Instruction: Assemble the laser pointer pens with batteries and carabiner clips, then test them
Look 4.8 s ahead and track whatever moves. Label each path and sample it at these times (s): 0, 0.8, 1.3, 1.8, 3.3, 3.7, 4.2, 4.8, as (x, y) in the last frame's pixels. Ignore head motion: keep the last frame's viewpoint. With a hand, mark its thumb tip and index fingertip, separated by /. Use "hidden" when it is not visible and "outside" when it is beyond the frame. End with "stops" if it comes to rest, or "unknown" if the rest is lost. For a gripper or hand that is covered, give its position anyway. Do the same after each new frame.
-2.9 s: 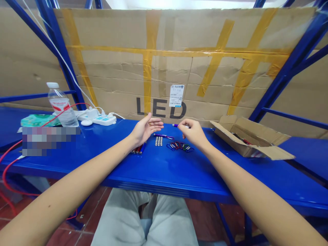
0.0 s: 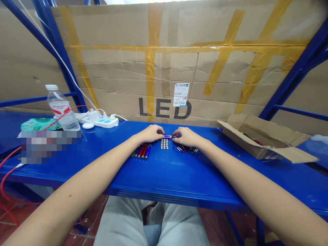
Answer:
blue laser pointer pen: (148, 152) (148, 152) (148, 152) (148, 152) (180, 132) stops
left hand: (163, 136)/(165, 135) (165, 133)/(164, 136) (153, 135)/(154, 137) (151, 142)/(151, 142) (160, 137)/(163, 139) (161, 145)/(163, 147) (160, 146)/(162, 149) (157, 146)/(160, 148)
right hand: (173, 139)/(172, 138) (177, 131)/(178, 138) (177, 128)/(176, 133) (150, 156)/(147, 151) (184, 140)/(181, 135) stops

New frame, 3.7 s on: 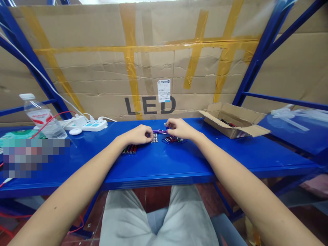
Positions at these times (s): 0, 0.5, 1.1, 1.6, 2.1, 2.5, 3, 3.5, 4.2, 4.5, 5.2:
left hand: (150, 139)/(152, 141) (149, 140)/(152, 143) (146, 141)/(149, 142) (153, 130)/(154, 131) (161, 128)/(163, 128) (151, 135)/(152, 137) (151, 143)/(151, 144) (150, 146)/(153, 144) (162, 128)/(162, 129) (161, 131)/(163, 131) (147, 144)/(150, 143)

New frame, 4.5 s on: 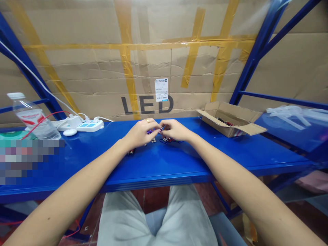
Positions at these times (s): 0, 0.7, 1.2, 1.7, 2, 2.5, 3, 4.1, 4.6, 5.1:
blue laser pointer pen: (162, 128) (162, 128) (161, 127) (163, 128) (162, 128) (160, 127) (153, 123) (154, 124) (154, 128) (153, 124)
left hand: (158, 130)/(161, 130) (144, 144)/(148, 144) (148, 143)/(152, 142) (160, 130)/(161, 130) (159, 129)/(160, 130) (158, 128)/(159, 128) (152, 122)/(152, 121) (141, 137)/(146, 136) (150, 129)/(152, 128) (150, 126)/(150, 125)
right hand: (163, 133)/(160, 131) (164, 132)/(161, 131) (165, 132)/(161, 132) (165, 133)/(162, 133) (164, 134)/(162, 134) (158, 133)/(159, 132) (151, 126)/(150, 128) (154, 128)/(153, 128) (156, 132)/(155, 134) (157, 127)/(150, 127)

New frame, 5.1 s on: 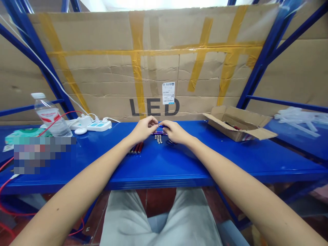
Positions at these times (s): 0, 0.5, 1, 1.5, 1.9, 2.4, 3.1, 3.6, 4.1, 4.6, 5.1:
blue laser pointer pen: (161, 125) (161, 128) (161, 130) (162, 128) (161, 126) (164, 127) (163, 130) (164, 132) stops
left hand: (158, 127)/(158, 126) (159, 130)/(159, 131) (159, 131)/(158, 133) (162, 131)/(160, 133) (161, 129)/(159, 130) (160, 130)/(159, 131) (160, 130)/(160, 132) (157, 134)/(159, 137) (161, 131)/(162, 133) stops
right hand: (164, 128)/(157, 128) (165, 130)/(163, 130) (163, 129)/(161, 133) (165, 131)/(162, 129) (162, 128)/(160, 129) (167, 128)/(166, 127) (164, 130)/(162, 131) (165, 132)/(165, 137) (163, 133)/(166, 131) (163, 132)/(165, 135) (165, 135)/(167, 131)

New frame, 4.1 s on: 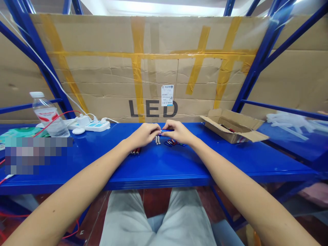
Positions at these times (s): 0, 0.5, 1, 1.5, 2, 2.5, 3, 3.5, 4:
right hand: (162, 134)/(164, 132) (161, 133)/(164, 136) (164, 136)/(165, 133) (163, 136)/(167, 136) (164, 135)/(169, 138) (165, 135)/(168, 137) (165, 131)/(168, 135) (166, 137)/(166, 131) (165, 132)/(164, 132)

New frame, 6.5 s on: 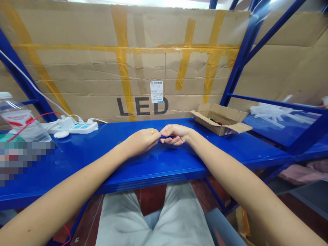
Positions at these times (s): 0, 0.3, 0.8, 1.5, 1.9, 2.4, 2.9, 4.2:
left hand: (159, 138)/(159, 140) (158, 138)/(160, 140) (158, 137)/(158, 140) (155, 135)/(156, 138) (156, 135)/(157, 136) (159, 139)/(162, 139) (157, 133)/(160, 134) (157, 133)/(157, 137)
right hand: (161, 135)/(162, 141) (161, 135)/(163, 140) (160, 134)/(162, 138) (157, 134)/(162, 134) (155, 132)/(159, 138) (161, 137)/(165, 137) (157, 128)/(161, 135) (157, 134)/(161, 136)

